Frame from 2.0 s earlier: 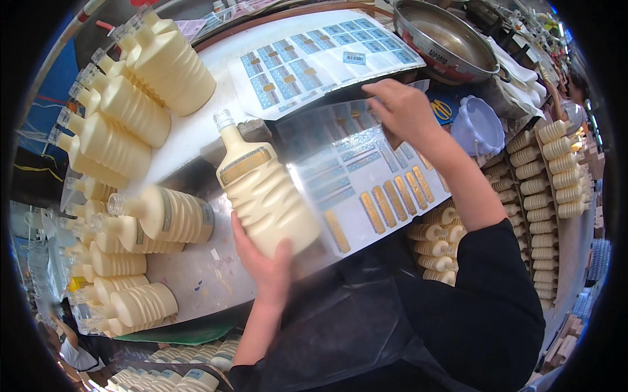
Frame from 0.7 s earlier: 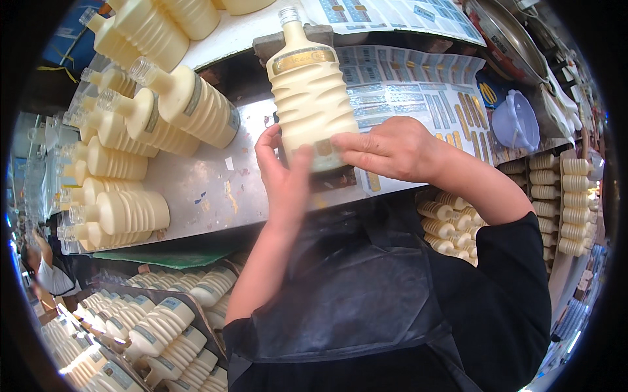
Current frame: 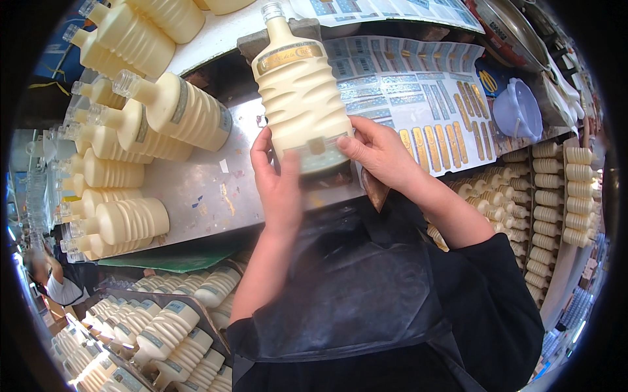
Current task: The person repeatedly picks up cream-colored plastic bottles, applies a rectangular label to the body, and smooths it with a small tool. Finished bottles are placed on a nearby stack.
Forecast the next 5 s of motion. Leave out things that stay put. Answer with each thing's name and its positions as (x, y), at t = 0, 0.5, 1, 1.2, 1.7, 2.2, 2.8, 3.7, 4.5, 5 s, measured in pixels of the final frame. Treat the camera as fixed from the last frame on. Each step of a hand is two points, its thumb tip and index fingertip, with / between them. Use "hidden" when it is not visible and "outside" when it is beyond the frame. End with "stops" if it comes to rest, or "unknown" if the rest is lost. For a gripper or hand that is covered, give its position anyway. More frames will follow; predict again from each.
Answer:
flat brown scraper: (375, 190) (375, 190) (379, 190) (377, 191) (377, 190) (375, 191) (375, 189) (393, 170) (385, 195) (370, 190)
wide blue label with gold emblem: (318, 153) (318, 153) (317, 152) (318, 152) (319, 151) (320, 152) (318, 151) (334, 143) (304, 152) (314, 155)
left hand: (286, 149)/(267, 128) (291, 148)/(269, 128) (281, 154)/(272, 131) (288, 154)/(273, 131) (287, 150)/(274, 131) (289, 150)/(275, 131) (285, 152)/(274, 130) (330, 166)/(280, 133) (306, 167)/(265, 137) (284, 157)/(269, 136)
right hand: (338, 140)/(333, 127) (337, 140)/(331, 127) (343, 136)/(332, 122) (340, 138)/(332, 123) (341, 138)/(333, 121) (341, 138)/(332, 123) (343, 136)/(332, 123) (371, 114)/(354, 122) (360, 145)/(338, 126) (337, 143)/(338, 124)

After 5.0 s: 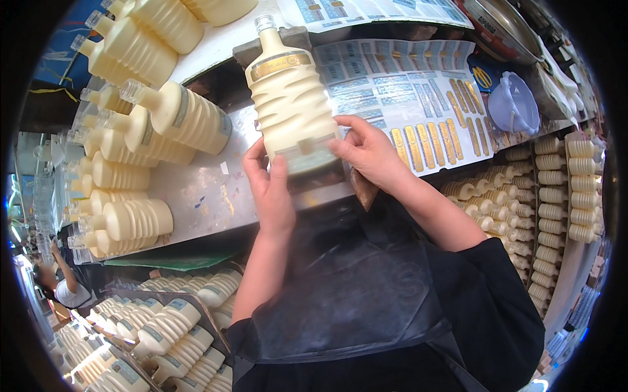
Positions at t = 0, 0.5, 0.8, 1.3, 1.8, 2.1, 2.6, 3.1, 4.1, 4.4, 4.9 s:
flat brown scraper: (363, 188) (309, 142) (352, 146) (352, 124) (313, 127) (303, 180) (316, 186) (328, 157) (330, 143) (331, 138) (330, 156)
wide blue label with gold emblem: (307, 155) (301, 158) (314, 151) (317, 151) (300, 153) (310, 150) (316, 149) (304, 153) (338, 137) (339, 131) (324, 141)
left hand: (278, 156)/(265, 138) (276, 151)/(265, 132) (282, 150)/(266, 133) (288, 152)/(265, 135) (304, 144)/(262, 129) (282, 141)/(260, 129) (302, 140)/(260, 123) (286, 141)/(259, 123) (323, 154)/(284, 121) (325, 152)/(287, 121) (324, 158)/(285, 123)
right hand: (329, 143)/(331, 126) (320, 139)/(320, 120) (355, 137)/(354, 116) (347, 133)/(343, 115) (331, 135)/(317, 118) (333, 179)/(318, 165) (332, 185)/(327, 176) (334, 145)/(342, 131) (350, 171)/(332, 164) (347, 170)/(335, 157) (341, 146)/(345, 125)

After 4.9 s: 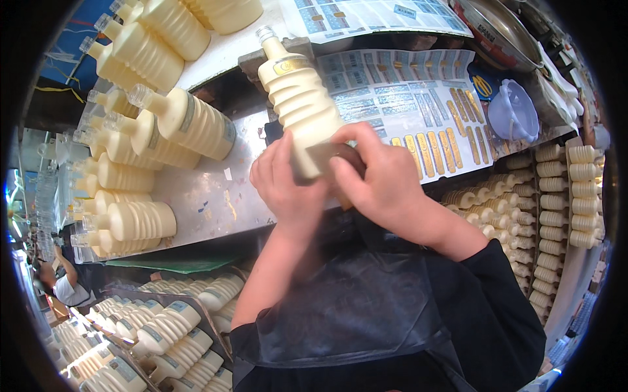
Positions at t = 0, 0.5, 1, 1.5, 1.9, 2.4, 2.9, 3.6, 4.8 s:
cream ribbed bottle: (300, 108) (296, 108) (292, 112) (294, 111) (295, 110) (304, 106) (298, 113) (294, 116) (287, 108)
flat brown scraper: (332, 165) (342, 166) (355, 160) (353, 159) (346, 140) (286, 175) (272, 74) (305, 78) hidden
wide blue label with gold emblem: (326, 151) (313, 160) (309, 162) (313, 161) (313, 159) (324, 153) (327, 163) (314, 163) hidden
left hand: (326, 166)/(289, 133) (315, 174)/(273, 139) (271, 154)/(263, 140) (275, 155)/(267, 140) (277, 155)/(273, 140) (271, 155)/(281, 143) (301, 161)/(280, 147) (306, 175)/(267, 145) (308, 174)/(315, 140)
right hand: (342, 155)/(346, 136) (347, 150)/(351, 135) (360, 148)/(363, 136) (360, 148)/(360, 134) (352, 135)/(350, 118) (301, 199)/(291, 191) (291, 72)/(284, 54) (318, 85)/(314, 69) (379, 200)/(371, 188)

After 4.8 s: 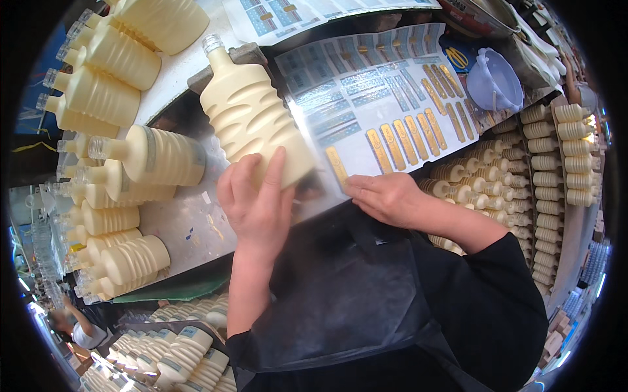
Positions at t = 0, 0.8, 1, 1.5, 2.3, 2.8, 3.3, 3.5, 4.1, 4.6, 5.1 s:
cream ribbed bottle: (250, 120) (246, 126) (246, 126) (255, 122) (279, 128) (272, 130) (272, 131) (267, 134) (270, 132) (274, 129) (281, 126)
flat brown scraper: hidden (379, 190) (390, 216) (401, 206) hidden hidden hidden (317, 112) (306, 119) (304, 117) (321, 107)
narrow blue strip label: (339, 134) (341, 141) (349, 154) (354, 174) (231, 96) (233, 90) (240, 90) (239, 96) (239, 95) (236, 94) (242, 91)
left hand: (283, 186)/(281, 152) (341, 190)/(344, 179) (340, 190)/(343, 180) (266, 167)/(245, 145) (219, 102)/(218, 95) (215, 96)/(216, 94) (212, 101)/(215, 95) (203, 105)/(211, 95) (211, 105)/(214, 96) (217, 103)/(216, 94) (215, 120)/(217, 102)
right hand: (363, 197)/(352, 187) (365, 152)/(360, 137) (371, 179)/(366, 161) (373, 177)/(374, 175) (287, 74)/(258, 74) (287, 78)/(260, 76) (299, 73)/(275, 69) (278, 72)/(277, 69) (262, 75)/(266, 77) (257, 76)/(263, 74) (279, 63)/(272, 71)

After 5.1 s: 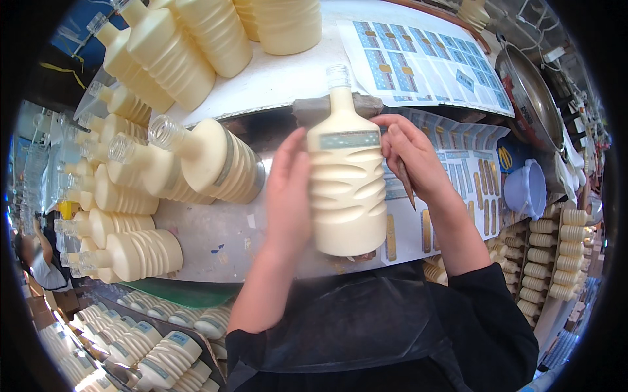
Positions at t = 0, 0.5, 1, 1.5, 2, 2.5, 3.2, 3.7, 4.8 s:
flat brown scraper: (406, 182) (407, 192) (397, 211) (384, 194) (383, 194) (399, 219) (407, 213) (404, 210) (391, 187)
narrow blue strip label: (348, 140) (356, 141) (337, 143) (336, 143) (337, 143) (336, 144) (343, 142) (351, 139) (341, 142)
left hand: (303, 152)/(305, 131) (354, 180)/(314, 138) (329, 176)/(313, 134) (308, 138)/(306, 128) (312, 137)/(306, 128) (315, 151)/(290, 128) (349, 183)/(310, 151) (357, 176)/(308, 147) (304, 135)/(305, 130)
right hand: (387, 125)/(370, 124) (388, 138)/(363, 137) (379, 151)/(361, 126) (357, 135)/(363, 128) (359, 132)/(362, 129) (390, 156)/(376, 134) (392, 163)/(374, 140) (392, 156)/(378, 135) (370, 126)/(359, 126)

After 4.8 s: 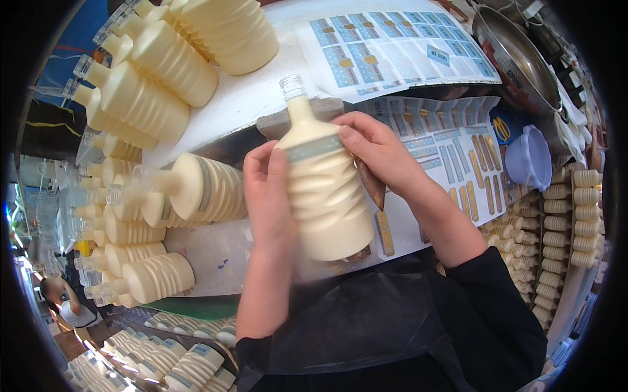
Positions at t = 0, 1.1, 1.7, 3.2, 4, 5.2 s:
flat brown scraper: (372, 184) (366, 192) (371, 154) (304, 110) (344, 107) (339, 106)
left hand: (274, 150)/(277, 144) (278, 148)/(281, 142) (260, 148)/(278, 141) (282, 154)/(287, 142) (281, 149)/(285, 142) (294, 143)/(294, 139)
right hand: (339, 128)/(330, 129) (331, 136)/(327, 133) (363, 113)/(346, 114) (312, 111)/(302, 77) (353, 107)/(349, 79) (346, 103)/(341, 75)

